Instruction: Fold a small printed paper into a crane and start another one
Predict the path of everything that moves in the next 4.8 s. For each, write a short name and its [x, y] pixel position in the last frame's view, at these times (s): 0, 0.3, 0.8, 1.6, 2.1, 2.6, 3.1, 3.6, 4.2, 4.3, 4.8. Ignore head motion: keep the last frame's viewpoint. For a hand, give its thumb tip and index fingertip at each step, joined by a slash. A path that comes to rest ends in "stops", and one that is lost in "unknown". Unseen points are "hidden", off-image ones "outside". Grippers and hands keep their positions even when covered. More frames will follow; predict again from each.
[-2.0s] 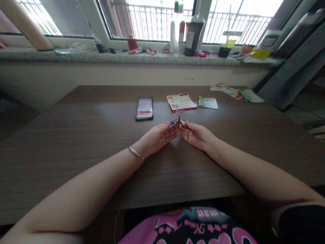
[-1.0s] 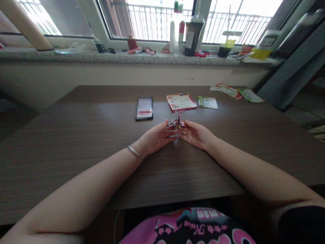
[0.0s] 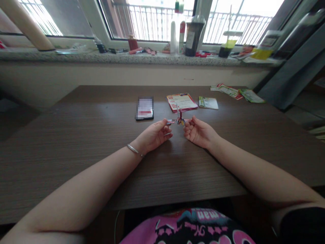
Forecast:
colorful folded paper crane: [180, 121] [179, 119] [178, 117] [183, 119] [175, 103] [158, 104] stops
red-bordered printed paper sheet: [182, 102] [182, 102] [182, 102] [182, 102] [182, 102] [182, 102] [180, 99] [179, 100] [179, 108] [180, 110] [179, 125]
left hand: [167, 118]/[169, 124] [164, 116]/[164, 123] [166, 119]/[168, 123] [172, 135]/[175, 131] [169, 135]/[166, 133] [165, 132]/[159, 131] [166, 132]/[160, 130] [166, 132]/[160, 131] [167, 132]/[161, 131] [166, 131]/[160, 131] [168, 129]/[164, 124]
right hand: [190, 116]/[189, 120] [191, 113]/[193, 121] [194, 111]/[197, 121] [187, 117]/[188, 118] [176, 102]/[176, 102] [159, 103]/[161, 103] [172, 108]/[175, 101] [174, 108]/[175, 109] [182, 116]/[183, 117] [184, 120]/[185, 122] [186, 140]/[185, 141]

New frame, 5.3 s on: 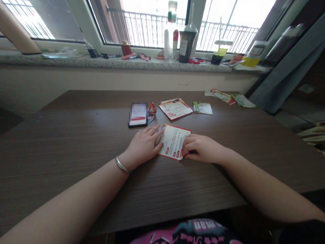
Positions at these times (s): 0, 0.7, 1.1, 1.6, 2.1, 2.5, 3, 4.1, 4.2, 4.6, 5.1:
red-bordered printed paper sheet: [174, 142] [176, 150] [181, 159] [184, 163] [183, 164] [182, 163] [182, 164] [179, 167] stops
left hand: [163, 144]/[164, 131] [165, 152]/[171, 143] [169, 162]/[178, 153] [167, 156]/[177, 155] [167, 154]/[173, 153] [166, 154]/[172, 154] [167, 154]/[171, 154] [173, 153]/[168, 149] [173, 152]/[168, 147] stops
right hand: [185, 158]/[183, 158] [193, 152]/[189, 153] [192, 152]/[188, 151] [187, 152]/[185, 151] [183, 149]/[181, 148] [180, 147]/[177, 147] [178, 146]/[177, 146] [177, 147]/[177, 148] [177, 147]/[176, 147] [176, 148]/[176, 148] [174, 149]/[176, 147]

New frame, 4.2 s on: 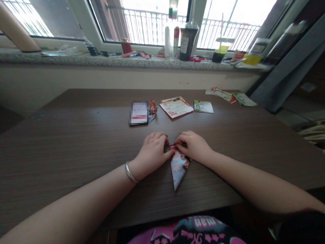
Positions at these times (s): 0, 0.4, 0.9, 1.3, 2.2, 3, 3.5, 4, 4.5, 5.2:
red-bordered printed paper sheet: [179, 165] [179, 165] [179, 165] [179, 165] [178, 165] [178, 167] [177, 166] [175, 147] [174, 144] [175, 143]
left hand: [173, 150]/[168, 145] [174, 151]/[169, 145] [173, 151]/[168, 145] [173, 151]/[168, 145] [173, 153]/[169, 146] [172, 152]/[169, 148] [169, 147]/[169, 147] [173, 141]/[171, 141] stops
right hand: [177, 146]/[177, 146] [177, 147]/[177, 147] [174, 148]/[177, 146] [176, 146]/[177, 146] [176, 148]/[176, 147] [175, 148]/[174, 146] [174, 149]/[174, 148] [179, 138]/[178, 141] stops

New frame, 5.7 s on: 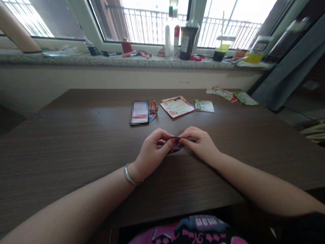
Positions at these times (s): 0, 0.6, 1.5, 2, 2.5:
left hand: [176, 141]/[172, 141] [175, 140]/[171, 141] [169, 136]/[167, 135] [170, 137]/[168, 136] [170, 138]/[170, 134]
right hand: [180, 140]/[178, 141] [180, 140]/[178, 141] [183, 137]/[180, 134] stops

